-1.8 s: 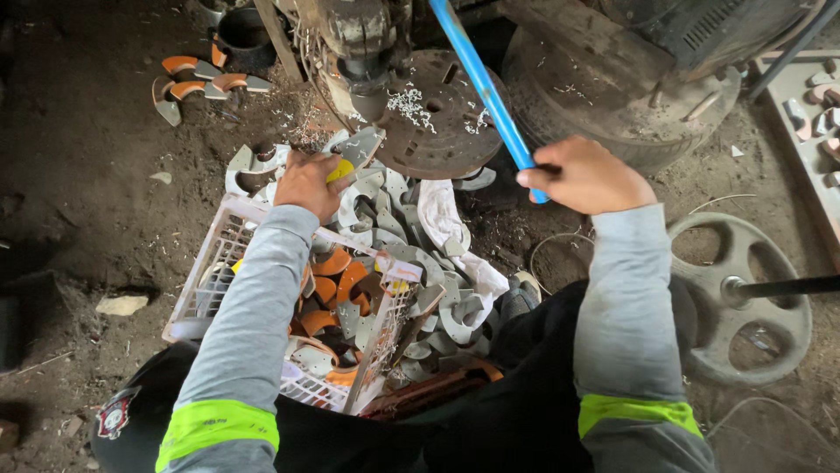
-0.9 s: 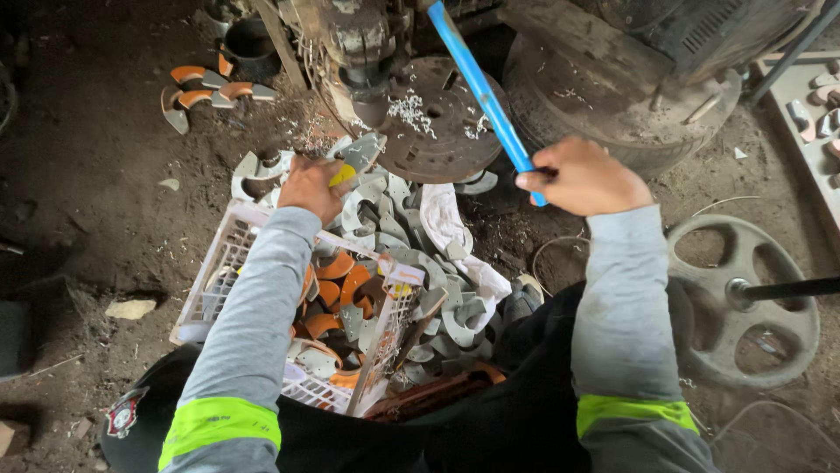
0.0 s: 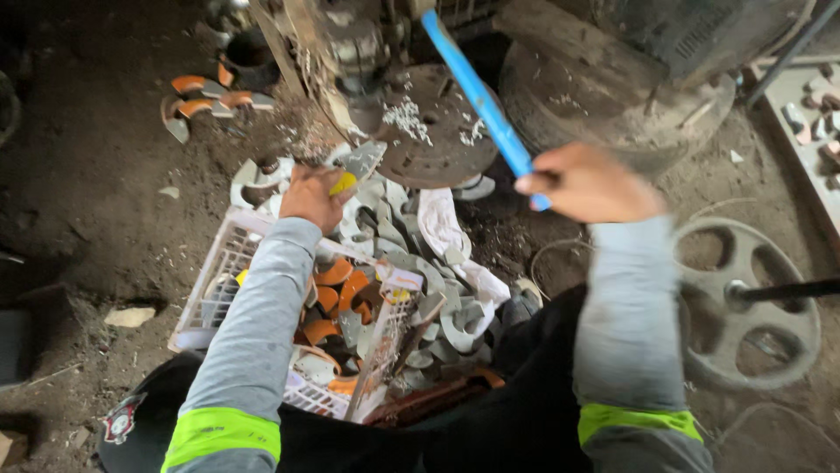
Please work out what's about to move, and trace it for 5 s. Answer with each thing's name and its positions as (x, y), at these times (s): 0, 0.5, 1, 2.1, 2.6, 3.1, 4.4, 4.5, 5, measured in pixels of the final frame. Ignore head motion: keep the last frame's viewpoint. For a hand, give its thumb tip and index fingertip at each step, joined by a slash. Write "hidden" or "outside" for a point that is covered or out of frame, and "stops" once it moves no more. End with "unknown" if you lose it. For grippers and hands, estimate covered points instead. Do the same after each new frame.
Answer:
blue drill press lever: (483, 105) (477, 105) (476, 104) (486, 105) (476, 107) (467, 95) (501, 104) (497, 103) (490, 99)
yellow and gray curved piece: (354, 171) (375, 156) (378, 156) (367, 153) (368, 155) (371, 153) (378, 269) (382, 273) (368, 194)
left hand: (348, 193)/(343, 171) (368, 178)/(364, 158) (371, 180)/(366, 156) (360, 172)/(354, 155) (361, 174)/(356, 153) (362, 172)/(357, 152) (366, 249)/(376, 258) (375, 258)/(385, 262) (367, 179)/(371, 184)
right hand: (522, 186)/(529, 191) (515, 186)/(523, 188) (513, 187)/(522, 191) (526, 186)/(532, 188) (499, 187)/(511, 189) (487, 171)/(503, 174) (545, 170)/(545, 180) (545, 172)/(543, 180) (544, 173)/(536, 178)

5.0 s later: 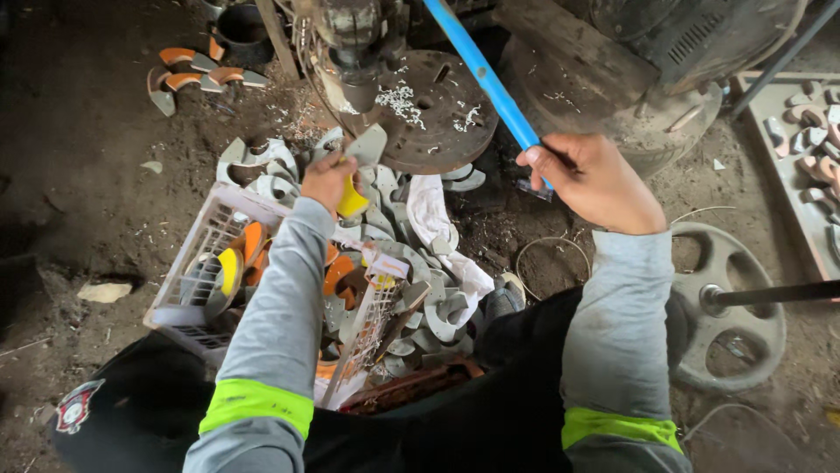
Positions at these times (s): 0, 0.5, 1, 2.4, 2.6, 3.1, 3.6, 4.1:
blue drill press lever: (486, 79) (492, 81) (468, 88) (481, 92) (467, 87) (488, 77) (479, 85) (467, 82)
yellow and gray curved piece: (357, 173) (353, 167) (353, 167) (359, 145) stops
left hand: (356, 158)/(360, 164) (348, 154)/(352, 156) (349, 153)/(352, 156) (355, 130)/(357, 136) (354, 130)/(355, 136) (356, 134)/(360, 146) (361, 136)/(362, 145) (362, 135)/(365, 140)
right hand: (535, 158)/(527, 164) (534, 157)/(527, 160) (495, 168)/(507, 177) (500, 169)/(506, 175) (496, 168)/(506, 178) (530, 159)/(533, 166) (516, 171)/(517, 173) (493, 169)/(503, 172)

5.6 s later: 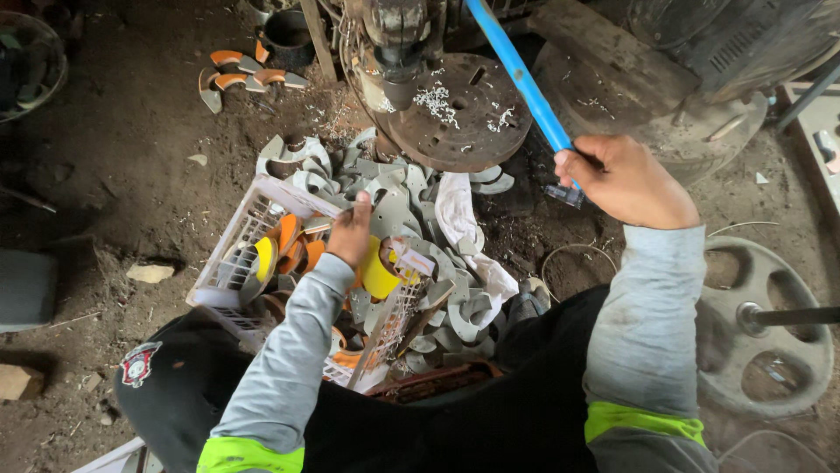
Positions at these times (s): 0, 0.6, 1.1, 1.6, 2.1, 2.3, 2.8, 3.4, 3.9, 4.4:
blue drill press lever: (517, 76) (528, 92) (540, 91) (522, 85) (521, 81) (521, 79) (514, 82) stops
yellow and gray curved piece: (381, 247) (153, 334) hidden hidden hidden hidden hidden hidden hidden hidden
yellow and gray curved piece: (262, 265) (262, 265) (262, 265) (262, 265) (272, 246) (260, 247) (334, 231) (404, 129) stops
left hand: (363, 191)/(363, 224) (237, 245)/(219, 266) (78, 354)/(54, 366) (292, 266)/(309, 245) (278, 274)/(299, 257) (273, 268)/(277, 255) (329, 225)/(317, 229) (398, 164)/(392, 142) (401, 158)/(395, 137) (392, 156)/(390, 134)
right hand: (560, 159)/(566, 172) (555, 157)/(560, 168) (563, 157)/(563, 165) (560, 168)/(563, 174) (559, 166)/(566, 173) (557, 165)/(562, 172) (550, 163)/(554, 172) (547, 164)/(550, 170) (549, 164)/(553, 172) (541, 166)/(545, 171)

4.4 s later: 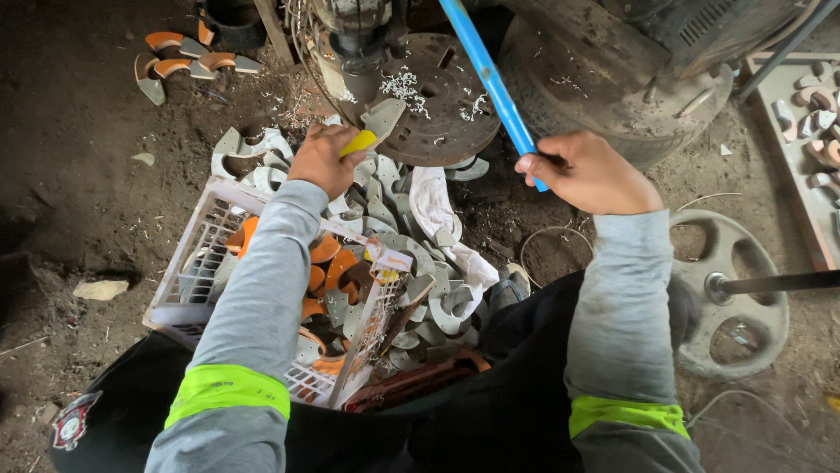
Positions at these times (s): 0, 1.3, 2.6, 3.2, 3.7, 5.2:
blue drill press lever: (490, 79) (467, 78) (482, 82) (467, 77) (465, 75) (474, 75)
yellow and gray curved piece: (370, 133) (371, 134) (359, 132) (358, 134) (358, 134) (345, 145)
left hand: (361, 155)/(358, 131) (359, 158)/(355, 135) (348, 151)/(347, 128) (346, 152)/(345, 127) (343, 153)/(339, 130) (337, 167)/(329, 146)
right hand: (521, 165)/(524, 169) (487, 160)/(502, 165) (505, 170)/(514, 179) (487, 166)/(497, 168) (488, 166)/(498, 167) (503, 169)/(510, 177)

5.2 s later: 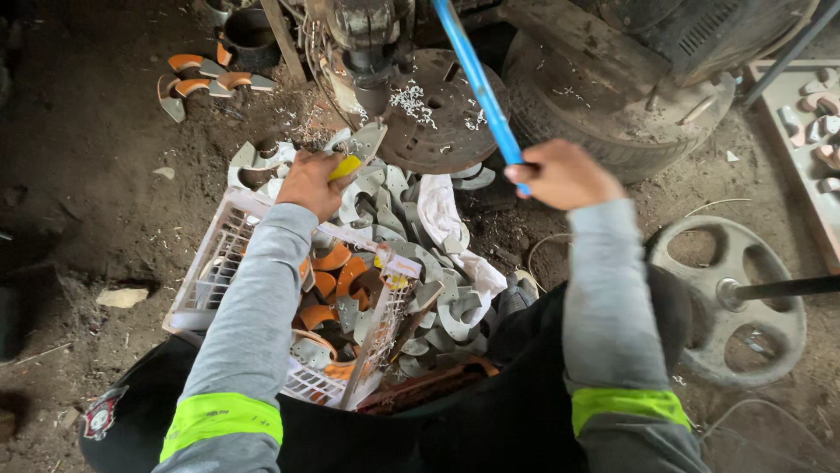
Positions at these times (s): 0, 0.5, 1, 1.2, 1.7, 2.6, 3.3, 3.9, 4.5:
blue drill press lever: (479, 87) (473, 83) (478, 89) (484, 86) (494, 84) (495, 89) (501, 91) (496, 93) (503, 85)
yellow and gray curved piece: (357, 155) (357, 153) (359, 156) (358, 154) (377, 212) (364, 148) (363, 141) (359, 141) (352, 148)
left hand: (349, 177)/(341, 157) (349, 177)/(342, 155) (348, 176)/(342, 155) (350, 178)/(343, 157) (364, 228)/(359, 225) (356, 148)/(360, 150) (353, 140)/(358, 144) (350, 139)/(356, 143) (345, 147)/(350, 152)
right hand: (509, 176)/(516, 184) (503, 171)/(506, 168) (513, 179)/(519, 182) (514, 175)/(519, 180) (544, 169)/(543, 173) (535, 175)/(536, 177) (540, 173)/(539, 180) (532, 178)/(534, 182) (559, 170)/(557, 178)

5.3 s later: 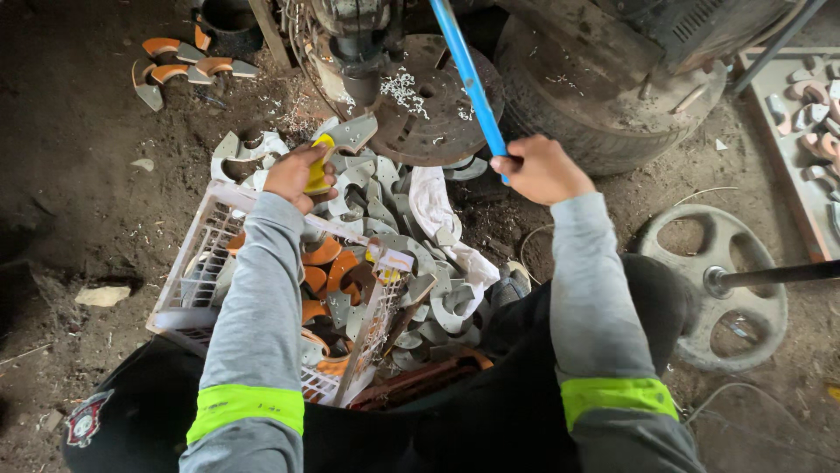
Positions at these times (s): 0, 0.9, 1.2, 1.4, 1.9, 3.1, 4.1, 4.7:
blue drill press lever: (469, 76) (503, 80) (504, 79) (513, 75) (503, 77) (487, 66) (468, 75) (473, 79)
yellow and gray curved piece: (331, 148) (120, 250) hidden hidden hidden hidden hidden hidden
orange and gray curved piece: (251, 244) (251, 244) (251, 244) (251, 244) (268, 243) (360, 134) (368, 138) (367, 140)
left hand: (325, 146)/(328, 147) (112, 279)/(112, 250) (101, 400)/(94, 391) (117, 388)/(105, 384) (292, 247)/(272, 225) (341, 144)/(340, 144) stops
right hand: (502, 163)/(515, 172) (543, 155)/(536, 163) (547, 151)/(538, 160) (550, 148)/(541, 157) (550, 174)/(544, 170) (532, 157)/(531, 166) (496, 169)/(502, 172) (499, 166)/(500, 171)

